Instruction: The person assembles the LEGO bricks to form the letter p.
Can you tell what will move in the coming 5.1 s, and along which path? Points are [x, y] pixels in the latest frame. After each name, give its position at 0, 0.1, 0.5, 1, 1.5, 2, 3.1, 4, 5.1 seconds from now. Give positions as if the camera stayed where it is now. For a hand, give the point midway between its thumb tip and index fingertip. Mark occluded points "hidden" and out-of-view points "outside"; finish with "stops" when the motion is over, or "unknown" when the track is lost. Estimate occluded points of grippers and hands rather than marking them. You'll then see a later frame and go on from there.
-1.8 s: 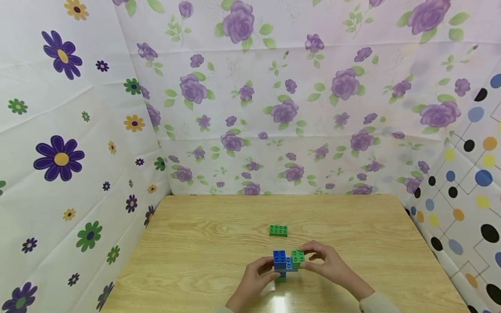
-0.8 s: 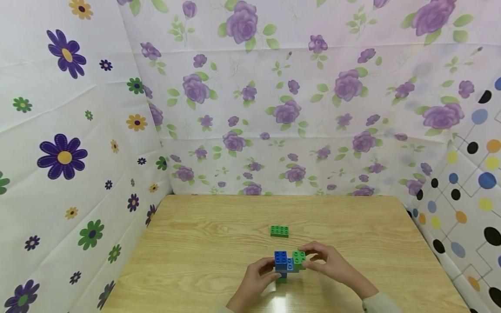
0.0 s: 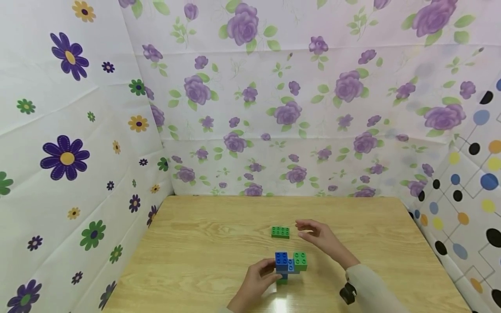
flat green 2x4 LEGO brick: [280, 232] [280, 232] [280, 232] [280, 232] [281, 232] [281, 232] [284, 228] [283, 236] [287, 252]
right hand: [294, 225] [292, 224] [288, 224] [285, 224] [282, 228] [282, 230] [285, 226] [286, 233] [289, 247]

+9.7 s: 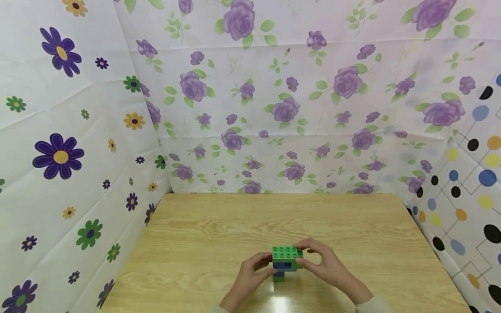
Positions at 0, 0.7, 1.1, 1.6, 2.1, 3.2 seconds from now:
flat green 2x4 LEGO brick: [285, 253] [284, 251] [283, 240] [278, 227] [276, 222] [276, 222]
blue and green LEGO assembly: [283, 266] [283, 265] [281, 258] [277, 249] [275, 245] [276, 242]
left hand: [273, 259] [271, 257] [270, 249] [265, 239] stops
right hand: [291, 250] [297, 252] [295, 242] [291, 232] [288, 228] [286, 230]

